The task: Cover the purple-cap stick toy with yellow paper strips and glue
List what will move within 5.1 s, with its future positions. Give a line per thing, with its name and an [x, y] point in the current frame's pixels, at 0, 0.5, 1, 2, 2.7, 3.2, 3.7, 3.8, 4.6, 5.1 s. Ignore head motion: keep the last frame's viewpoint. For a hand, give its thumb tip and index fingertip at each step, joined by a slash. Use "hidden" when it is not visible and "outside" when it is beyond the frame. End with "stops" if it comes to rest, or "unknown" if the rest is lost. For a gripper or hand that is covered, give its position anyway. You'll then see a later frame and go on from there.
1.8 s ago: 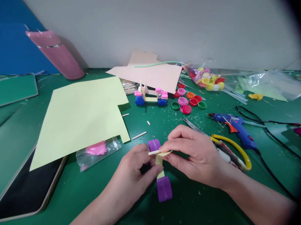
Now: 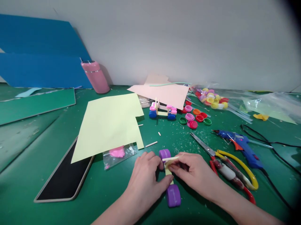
yellow paper strip: [168, 169] [168, 168] [168, 166] [170, 167] [182, 169] [175, 174] [184, 200] [184, 202] [181, 190] [163, 163]
purple-cap stick toy: [170, 181] [171, 179] [171, 178] [172, 178] [177, 195] [177, 195] [177, 195] [177, 195] [169, 174] [178, 159]
left hand: [168, 176]/[164, 175] [169, 173]/[164, 174] [169, 171]/[164, 173] [168, 165]/[164, 173] [182, 184]/[180, 194] [182, 187]/[174, 205] [189, 213]/outside [190, 215]/outside [185, 201]/[179, 224] [168, 173]/[164, 191]
right hand: [171, 166]/[166, 169] [169, 164]/[173, 171] [170, 164]/[176, 169] [170, 164]/[173, 169] [184, 183]/[188, 186] [190, 170]/[185, 174] [200, 164]/[189, 152] [203, 166]/[191, 153] [176, 193]/[170, 177] [193, 184]/[185, 181]

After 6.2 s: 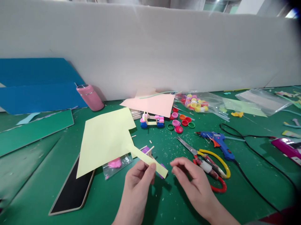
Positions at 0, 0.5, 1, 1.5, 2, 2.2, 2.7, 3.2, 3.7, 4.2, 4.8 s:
yellow paper strip: [148, 161] [161, 148] [158, 150] [153, 150] [146, 138] [147, 137] [149, 138] [150, 138] stops
red and yellow scissors: [199, 156] [199, 156] [199, 156] [199, 157] [184, 175] [177, 180] stops
left hand: [154, 163]/[153, 176] [161, 168]/[164, 168] [157, 161]/[159, 166] [155, 157]/[154, 162] [149, 145]/[146, 150] [150, 144]/[147, 149] [153, 145]/[150, 151] [155, 145]/[152, 150] stops
right hand: [175, 170]/[171, 169] [168, 167]/[169, 170] [185, 165]/[183, 162] [212, 171]/[207, 157] [185, 206]/[179, 177] [177, 191]/[172, 184] [175, 178]/[167, 189] [175, 179]/[169, 194] [177, 181]/[166, 188] [175, 184]/[165, 188] [173, 183]/[164, 190]

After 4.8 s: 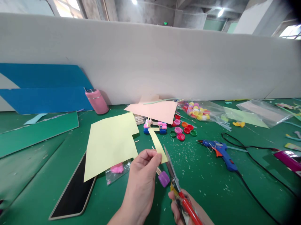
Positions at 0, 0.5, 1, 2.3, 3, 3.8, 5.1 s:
yellow paper strip: [158, 145] [158, 145] [158, 146] [142, 154] [146, 153] [148, 155] [152, 154]
red and yellow scissors: [178, 189] [178, 188] hidden [183, 176] [179, 185] [179, 185] [194, 183]
left hand: [161, 152]/[159, 157] [162, 153]/[159, 158] [161, 151]/[158, 157] [156, 153]/[155, 153] [161, 151]/[160, 149] [164, 152]/[162, 149] [165, 152]/[164, 153]

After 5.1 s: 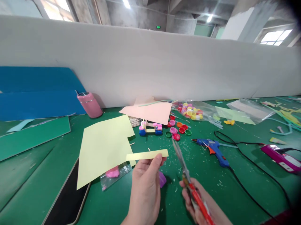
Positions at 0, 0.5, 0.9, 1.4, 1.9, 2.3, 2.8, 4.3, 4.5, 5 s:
yellow paper strip: [147, 155] [146, 156] [146, 157] [146, 157] [146, 157] [146, 157] [147, 158] [140, 162] [140, 162] [141, 165]
purple-cap stick toy: [162, 178] [162, 178] [162, 178] [162, 178] [162, 178] [162, 178] [162, 178] [153, 180] stops
red and yellow scissors: [189, 181] [178, 185] [177, 185] [177, 183] [177, 183] [177, 183] [178, 183] [198, 164] stops
left hand: [161, 153]/[160, 153] [161, 154]/[161, 154] [160, 154]/[159, 153] [161, 153]/[160, 151] [161, 152]/[160, 149] [161, 153]/[161, 151] [162, 154]/[161, 151] [144, 162]/[149, 161] [144, 163]/[149, 161] [145, 165]/[151, 163]
right hand: [190, 188]/[184, 186] [182, 183]/[172, 190] [179, 183]/[170, 190] [179, 183]/[170, 190] [179, 182]/[169, 190] [174, 181]/[170, 190] [179, 183]/[170, 191] [150, 209]/[160, 193] [158, 188]/[162, 185] [163, 168]/[163, 176]

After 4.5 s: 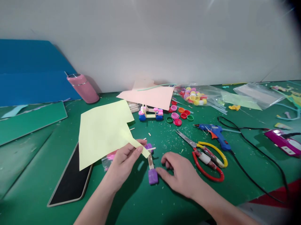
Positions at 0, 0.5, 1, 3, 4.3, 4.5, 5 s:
yellow paper strip: [138, 146] [139, 149] [133, 150] [133, 148] [142, 151] stops
left hand: [143, 147]/[148, 145] [144, 149]/[150, 147] [141, 155]/[145, 157] [134, 156]/[135, 164] [141, 159]/[143, 163] stops
right hand: [157, 170]/[162, 167] [163, 152]/[163, 159] [211, 132]/[214, 130] unknown

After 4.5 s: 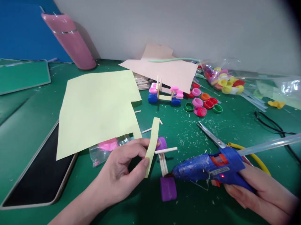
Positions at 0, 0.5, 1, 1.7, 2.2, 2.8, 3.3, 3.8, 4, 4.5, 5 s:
blue hot glue gun: hidden hidden hidden [212, 166] [211, 162] [210, 162] [213, 162] [213, 162] [212, 159] [214, 161] [217, 169]

